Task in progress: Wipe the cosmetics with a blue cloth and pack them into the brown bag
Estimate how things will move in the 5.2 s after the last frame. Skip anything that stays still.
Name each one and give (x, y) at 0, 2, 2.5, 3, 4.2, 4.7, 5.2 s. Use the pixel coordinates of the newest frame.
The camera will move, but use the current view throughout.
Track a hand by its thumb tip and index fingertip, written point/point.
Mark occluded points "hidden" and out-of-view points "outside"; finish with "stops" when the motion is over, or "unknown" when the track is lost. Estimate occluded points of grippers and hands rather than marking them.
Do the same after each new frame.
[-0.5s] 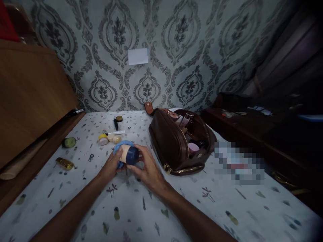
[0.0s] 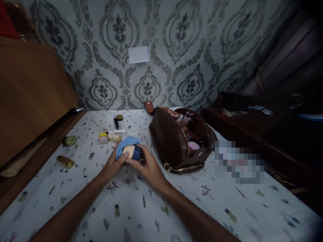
cream bottle with dark blue cap: (132, 153) (132, 156) (136, 153) (152, 144) (201, 102) (176, 110) (175, 112)
blue cloth: (125, 143) (122, 149) (131, 153) (142, 159) (173, 117) (171, 118) (171, 118)
right hand: (129, 159)/(134, 147) (127, 168)/(134, 143) (130, 165)/(136, 142) (156, 156)/(155, 132) (199, 108)/(204, 94) (176, 116)/(175, 107) (176, 119)/(174, 111)

